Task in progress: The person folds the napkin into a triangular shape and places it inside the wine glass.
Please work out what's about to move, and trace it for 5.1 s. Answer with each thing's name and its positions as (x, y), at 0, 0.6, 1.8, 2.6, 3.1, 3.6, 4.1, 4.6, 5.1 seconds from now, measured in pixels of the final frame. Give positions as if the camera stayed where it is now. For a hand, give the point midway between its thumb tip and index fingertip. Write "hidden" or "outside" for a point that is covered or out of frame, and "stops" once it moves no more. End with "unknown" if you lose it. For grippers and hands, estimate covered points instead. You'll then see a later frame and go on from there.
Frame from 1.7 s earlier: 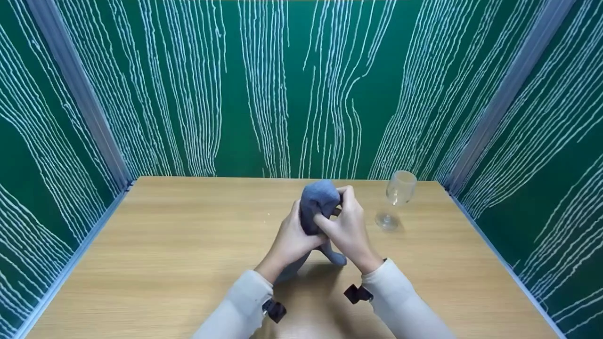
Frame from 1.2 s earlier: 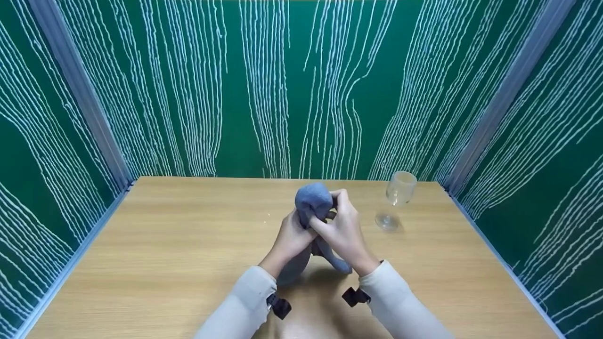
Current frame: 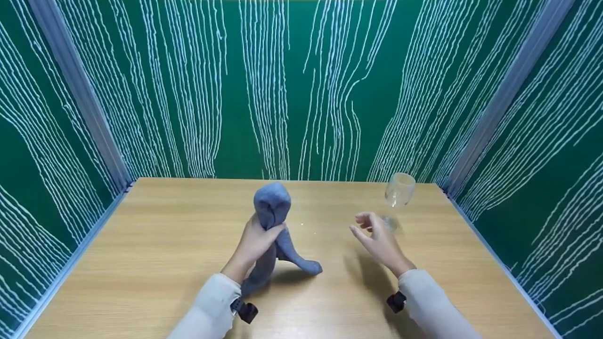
blue cloth napkin: (274, 234) (255, 233) (248, 238) (245, 239) (238, 239) stops
clear wine glass: (397, 200) (397, 200) (397, 198) (398, 201) (394, 202) (373, 205) (339, 215) (321, 226) (313, 230)
left hand: (293, 216) (275, 215) (267, 220) (265, 220) (257, 219) stops
right hand: (366, 220) (403, 219) (403, 204) (405, 206) (401, 208) (378, 212) (346, 225) (327, 237) (322, 241)

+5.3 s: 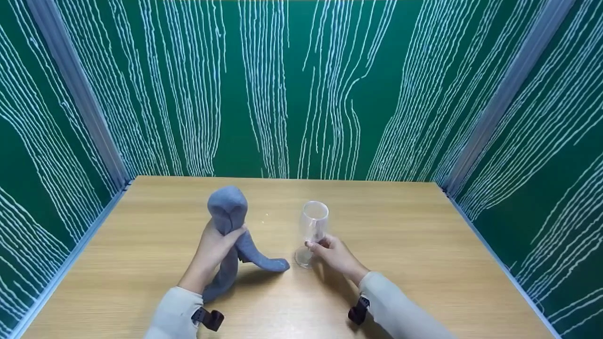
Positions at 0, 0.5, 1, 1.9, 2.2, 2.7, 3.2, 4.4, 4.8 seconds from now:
blue cloth napkin: (234, 238) (233, 238) (236, 237) (249, 237) (255, 240) (268, 237) (273, 238) (276, 202) (275, 203)
left hand: (253, 219) (253, 219) (253, 217) (265, 219) (273, 222) (289, 234) (292, 238) (319, 220) (305, 201)
right hand: (320, 240) (320, 242) (331, 237) (342, 208) (326, 209) (298, 223) (302, 233) (326, 193) (322, 199)

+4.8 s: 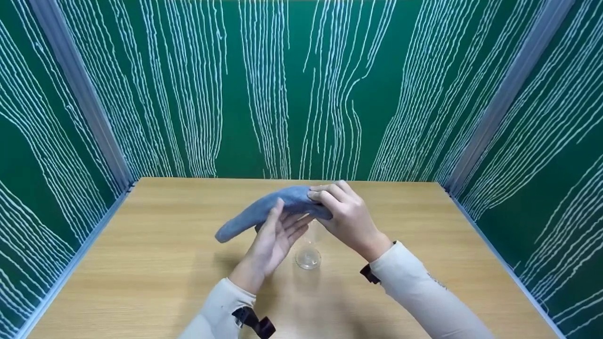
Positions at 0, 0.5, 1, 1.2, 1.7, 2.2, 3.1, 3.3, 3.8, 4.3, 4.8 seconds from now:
blue cloth napkin: (275, 203) (264, 199) (253, 179) (251, 172) (261, 154) (268, 157) (278, 175) (279, 178) (277, 186) (277, 188) (277, 182)
left hand: (305, 201) (300, 195) (304, 179) (310, 176) (321, 176) (330, 178) (329, 195) (329, 194) (322, 204) stops
right hand: (322, 200) (320, 204) (327, 195) (330, 188) (331, 181) (335, 183) (338, 194) (338, 195) (334, 205) (330, 194) (333, 195)

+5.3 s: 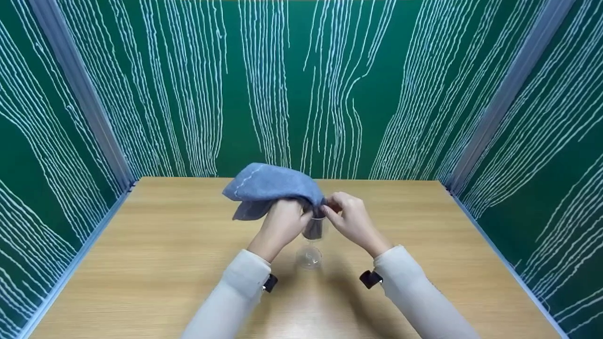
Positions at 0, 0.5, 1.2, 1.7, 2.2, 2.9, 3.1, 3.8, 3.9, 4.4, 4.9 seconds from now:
blue cloth napkin: (281, 186) (282, 188) (281, 189) (282, 191) (298, 186) (315, 208) stops
left hand: (320, 208) (323, 211) (322, 208) (321, 212) (321, 207) (307, 217) (304, 221) (308, 210) (308, 207) (306, 202) (300, 208)
right hand: (336, 204) (337, 208) (322, 187) (326, 190) (343, 187) (354, 206) (353, 209) (352, 229) (355, 226) (344, 210) (351, 207)

